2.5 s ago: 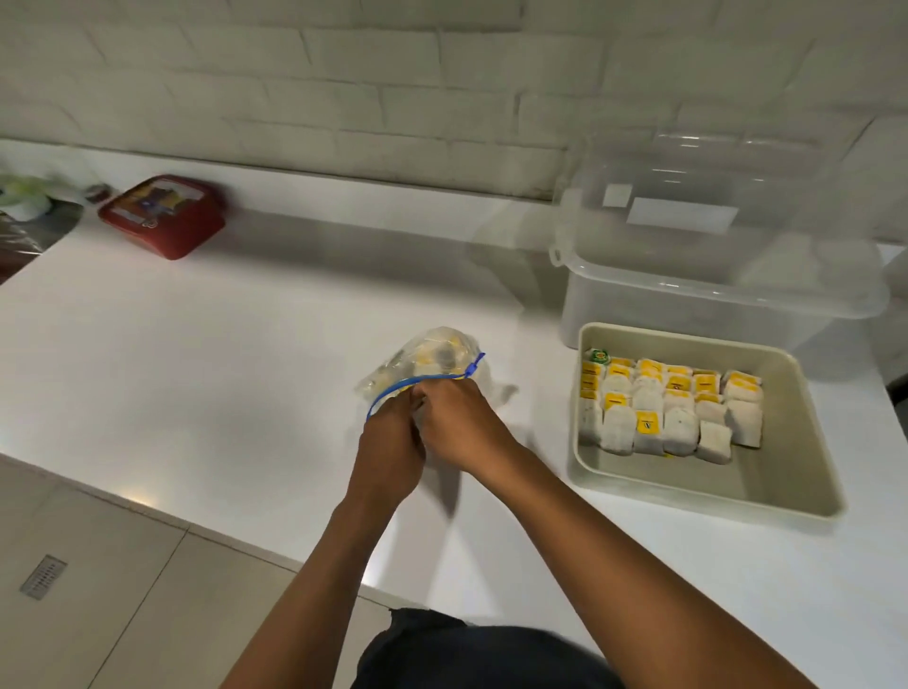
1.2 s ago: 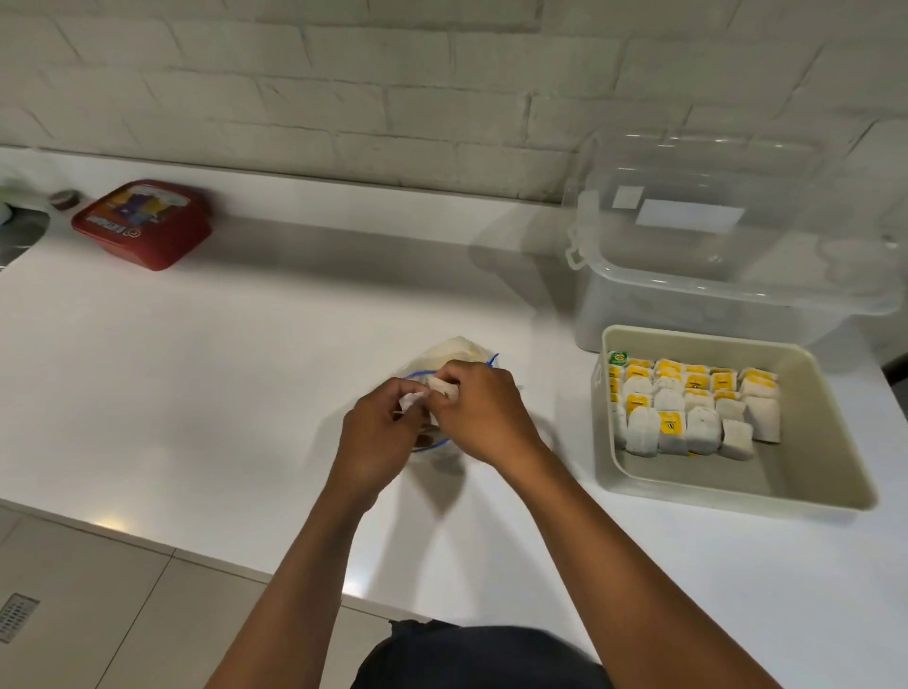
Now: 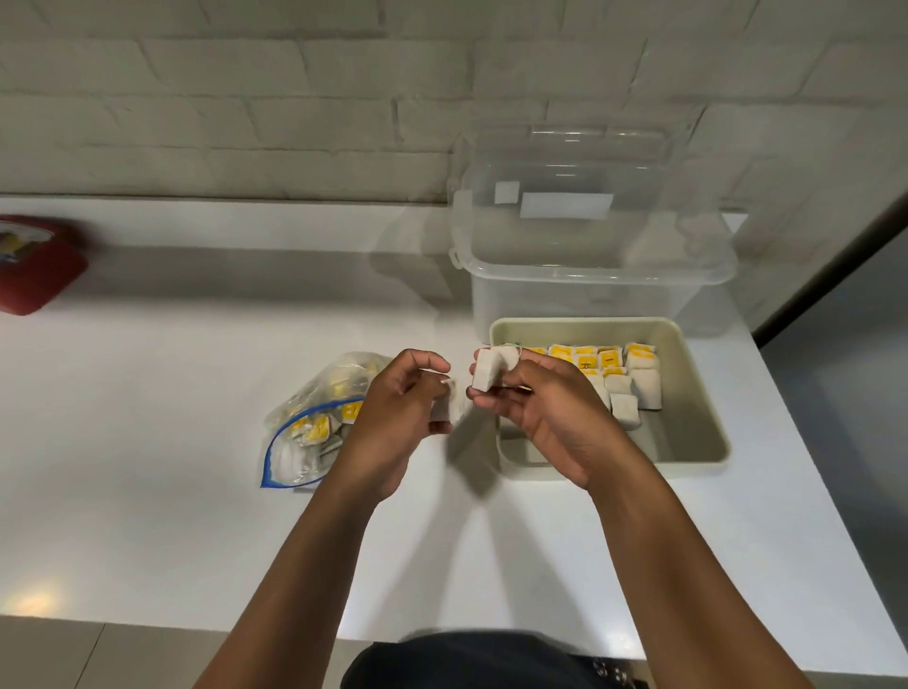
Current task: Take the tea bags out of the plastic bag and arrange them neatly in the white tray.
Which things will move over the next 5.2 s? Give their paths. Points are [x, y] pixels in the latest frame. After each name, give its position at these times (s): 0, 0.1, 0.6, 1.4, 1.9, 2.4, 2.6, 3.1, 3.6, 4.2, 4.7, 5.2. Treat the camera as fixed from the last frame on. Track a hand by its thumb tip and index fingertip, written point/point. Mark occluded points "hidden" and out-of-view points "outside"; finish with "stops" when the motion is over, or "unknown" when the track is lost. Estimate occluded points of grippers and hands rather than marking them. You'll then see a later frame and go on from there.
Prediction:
tea bag with yellow tag: [491, 367] [504, 365] [617, 359] [658, 398] [660, 409] [660, 415] [661, 426] [653, 402] stops
white tea bag: [443, 401] [459, 397] hidden hidden hidden [556, 390] [563, 399] [574, 405] [572, 400] [557, 411] [549, 441] [522, 432]
left hand: [437, 381]/[451, 370] [455, 377]/[473, 373] [575, 376]/[576, 362] [591, 385]/[592, 376] [570, 396]/[583, 379] [555, 391]/[566, 378] [567, 395]/[575, 380] [559, 396]/[571, 378] [561, 394]/[560, 347] [538, 400]/[543, 394] [501, 400]/[504, 389] [486, 413]/[488, 401]
right hand: [506, 378]/[481, 373] [522, 379]/[497, 376] [614, 361]/[613, 363] [663, 381]/[654, 384] [670, 402]/[659, 400] [658, 405]/[653, 397] [662, 411]/[652, 402] [657, 371]/[641, 363] [567, 405]/[564, 389] [545, 405]/[543, 389] [543, 427]/[547, 424] [520, 413]/[523, 417]

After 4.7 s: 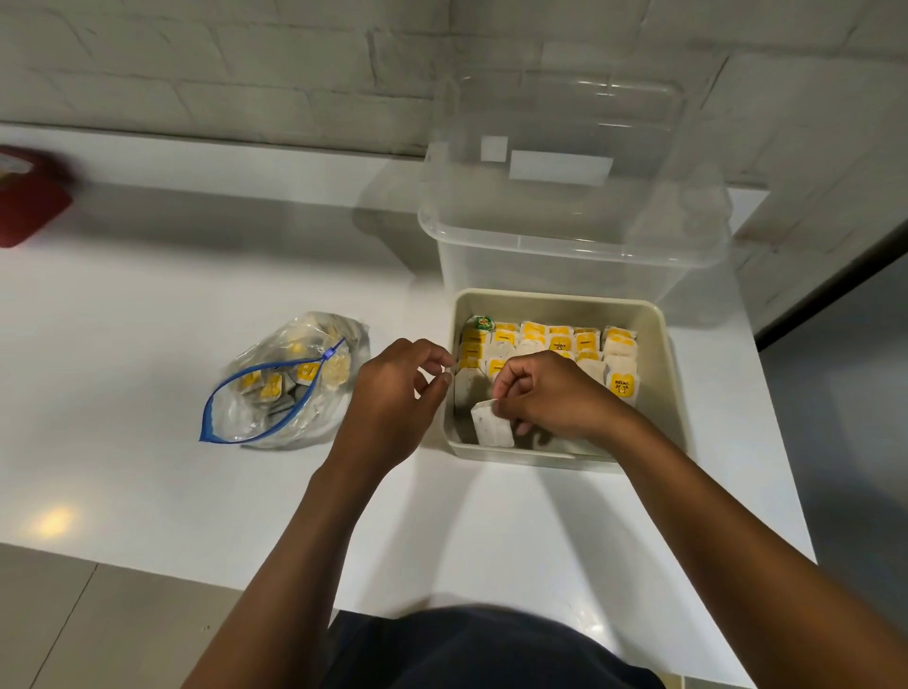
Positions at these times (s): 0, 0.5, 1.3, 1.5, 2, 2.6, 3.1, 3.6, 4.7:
clear zip bag with blue seal: [287, 382] [287, 382] [287, 382] [287, 356] [285, 351] [286, 355] [283, 374] [295, 383] [295, 383]
white tea bag: [491, 423] [471, 410] stops
tea bag with yellow tag: hidden hidden hidden hidden hidden hidden [241, 391] [253, 394] [298, 370]
left hand: [445, 375]/[449, 364] [428, 388]/[431, 375] [275, 398]/[285, 395] [244, 412]/[261, 398] [239, 426]/[256, 385] [224, 436]/[245, 376] [214, 402]/[240, 372] [215, 393]/[220, 385] [258, 383]/[255, 377]
right hand: [491, 408]/[495, 404] [475, 390]/[476, 394] [294, 391]/[271, 394] [270, 413]/[255, 418] [283, 380]/[281, 385] [277, 378]/[280, 383] [246, 396]/[239, 398] [260, 409]/[254, 375] [311, 367]/[311, 362]

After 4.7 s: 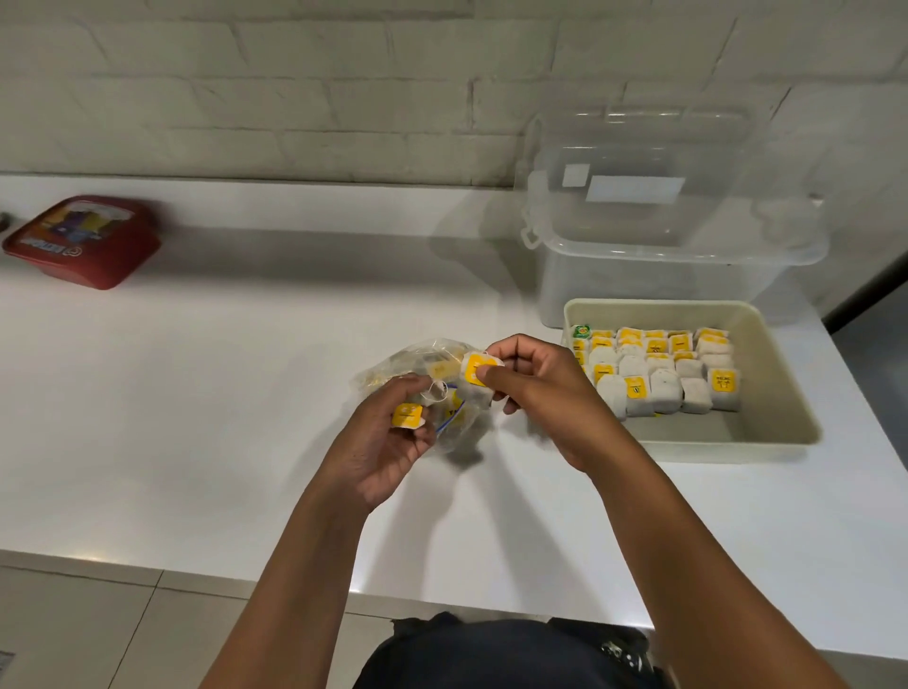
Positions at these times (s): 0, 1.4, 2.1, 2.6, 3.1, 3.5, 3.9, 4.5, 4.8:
tea bag with yellow tag: [480, 372] [617, 411] stops
tea bag with yellow tag: [409, 416] [574, 373] [626, 369] [639, 377] [663, 419] [650, 407] [668, 388] [689, 384] [674, 389]
tea bag with yellow tag: hidden hidden hidden hidden [605, 359] [618, 361] [645, 368] [650, 362] [633, 368]
left hand: [436, 388]/[427, 384] [586, 367]/[586, 360] [619, 360]/[624, 374] [634, 359]/[640, 373] [604, 367]/[611, 342] [626, 364]/[614, 357] [641, 363]/[641, 365] [642, 363]/[648, 362] [628, 366]/[633, 366]
right hand: [480, 371]/[480, 367] [618, 405]/[624, 400] [641, 360]/[630, 341] [671, 373]/[666, 363] [666, 413]/[664, 410] [652, 399]/[648, 397] [662, 364]/[666, 360] [692, 399]/[668, 374] [672, 388]/[677, 387]

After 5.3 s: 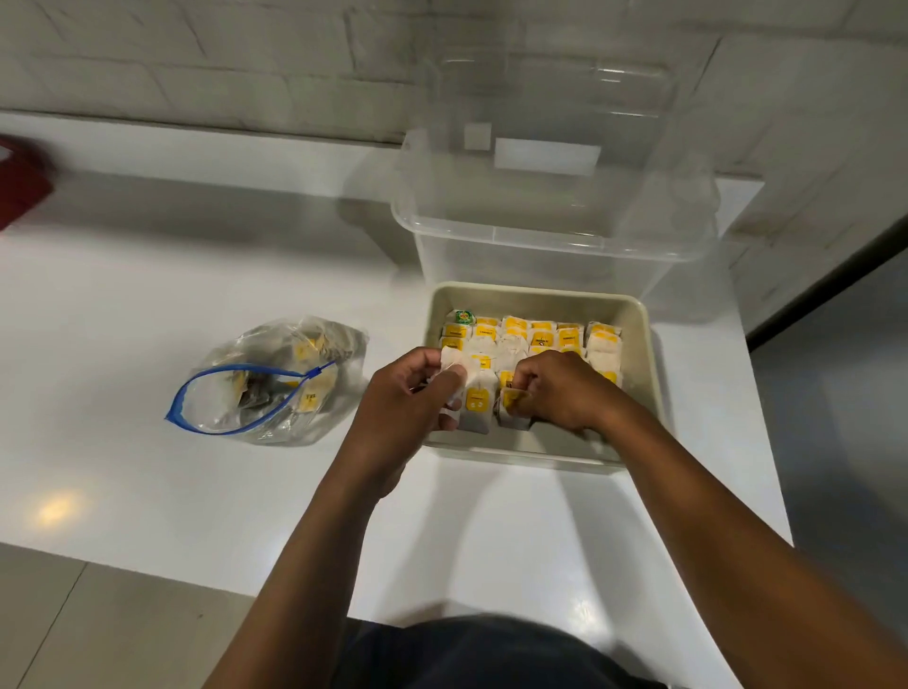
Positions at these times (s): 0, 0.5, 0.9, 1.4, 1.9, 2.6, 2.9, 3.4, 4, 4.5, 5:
clear zip bag with blue seal: [272, 382] [272, 382] [272, 382] [272, 382] [272, 382] [272, 382] [272, 382] [272, 382] [264, 357] [260, 364] [245, 366]
tea bag with yellow tag: [455, 369] [459, 369] [468, 370] [507, 385] [554, 424] [545, 410] [529, 412] stops
left hand: [461, 368]/[468, 366] [465, 368]/[470, 365] [471, 371]/[474, 365] [511, 372]/[524, 375] [470, 366]/[479, 352] [453, 368]/[461, 354] [441, 376]/[448, 358] [285, 405]/[298, 393] [182, 410]/[214, 380] [195, 430]/[229, 408] [190, 431]/[219, 398]
right hand: [510, 414]/[519, 405] [521, 397]/[520, 387] [520, 379]/[534, 385] [528, 382]/[512, 371] [557, 417]/[545, 415] [539, 398]/[538, 397] [530, 373]/[525, 367] [301, 400]/[284, 394] [245, 395]/[245, 388] [243, 416]/[248, 403] [237, 400]/[233, 396]

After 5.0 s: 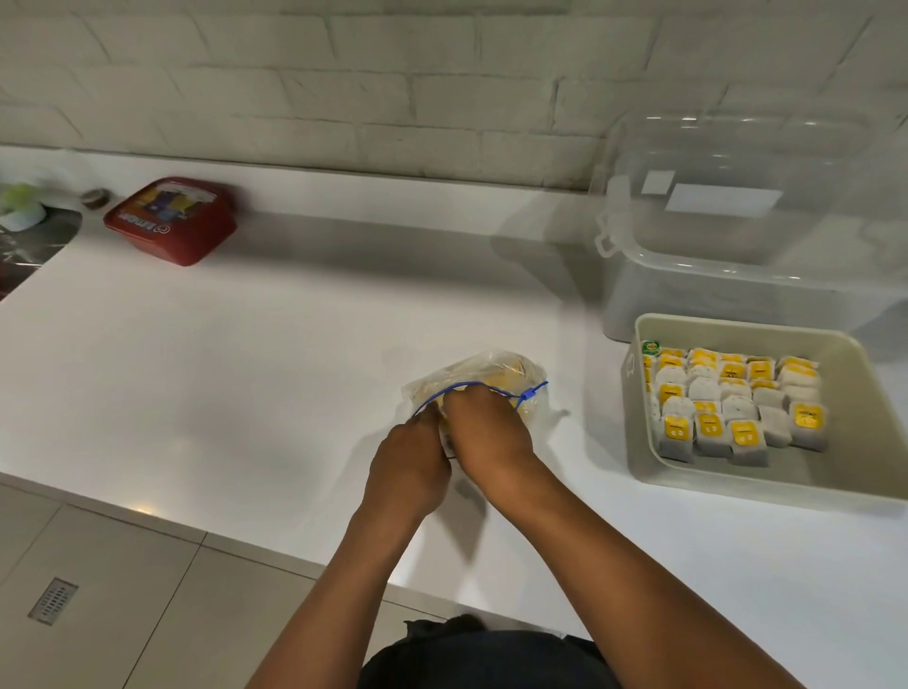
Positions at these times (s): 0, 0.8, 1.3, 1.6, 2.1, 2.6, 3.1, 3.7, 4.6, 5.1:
clear zip bag with blue seal: [475, 386] [463, 429] stops
tea bag with yellow tag: hidden [495, 386] [473, 385] [477, 389] [495, 393] [500, 390] [548, 369] [766, 357] [848, 450] [814, 435]
handful of white tea bags: hidden [477, 413] [460, 424] [459, 426] [480, 436] [486, 433] [530, 417] [691, 403] [729, 406] [734, 407]
left hand: [426, 444]/[440, 415] [490, 394]/[501, 389] [431, 372]/[485, 376] [462, 382]/[479, 385] [466, 374]/[499, 376] [478, 382]/[502, 383] [528, 358]/[552, 372] [700, 336]/[727, 352] [747, 380]/[739, 368] [751, 372]/[750, 371]
right hand: [469, 417]/[456, 414] [488, 396]/[487, 389] [476, 400]/[478, 419] [481, 402]/[471, 386] [499, 400]/[500, 409] [498, 396]/[502, 415] [539, 375]/[547, 393] [745, 374]/[743, 354] [824, 444]/[814, 440] [799, 415]/[791, 417]

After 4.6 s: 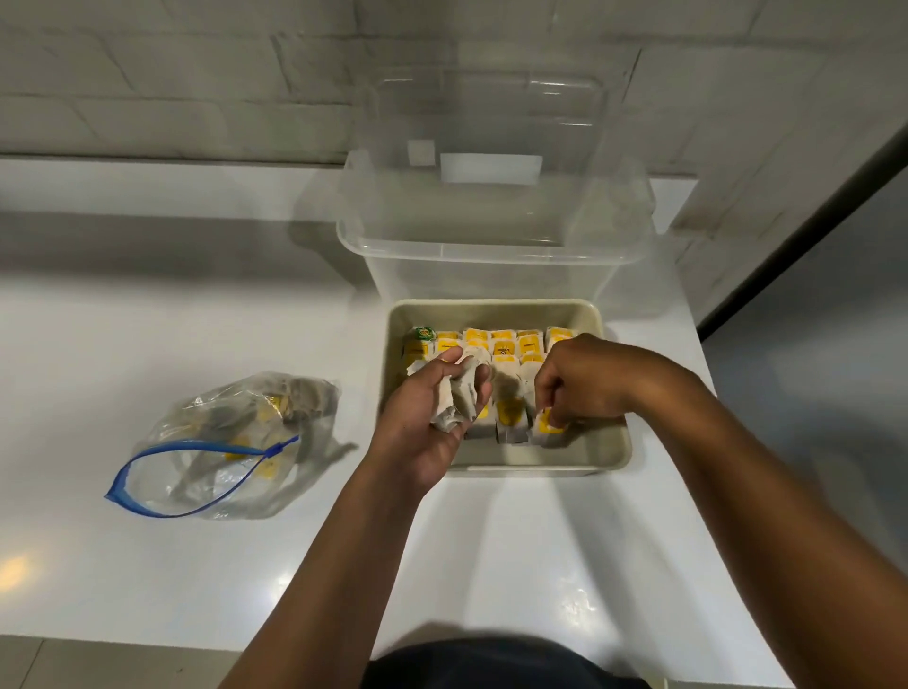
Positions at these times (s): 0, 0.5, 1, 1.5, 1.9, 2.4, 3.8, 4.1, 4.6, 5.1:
handful of white tea bags: [455, 393] [454, 395] [460, 396] [468, 398] [465, 400] [469, 401] [461, 396] [454, 397] [444, 409] [399, 393]
white tea bag: hidden hidden hidden [505, 383] [503, 382] [507, 377] [542, 426] [542, 426] [542, 426] hidden
tea bag with yellow tag: hidden hidden hidden [475, 404] [469, 406] [473, 404] [470, 400] [467, 402] [488, 373] [479, 375]
left hand: [464, 366]/[469, 352] [464, 358]/[473, 355] [462, 361]/[479, 354] [472, 367]/[489, 360] [467, 360]/[492, 360] [491, 367]/[496, 362] [460, 358]/[480, 350] [451, 359]/[474, 351] [461, 364]/[473, 369] [401, 364]/[419, 367]
right hand: [550, 417]/[541, 415] [549, 386]/[540, 389] [529, 383]/[527, 369] [496, 389]/[481, 366] [520, 371]/[503, 371] [514, 379]/[507, 368] [539, 363]/[515, 352] [479, 420]/[459, 393] [465, 372]/[464, 376] [473, 362]/[463, 359]

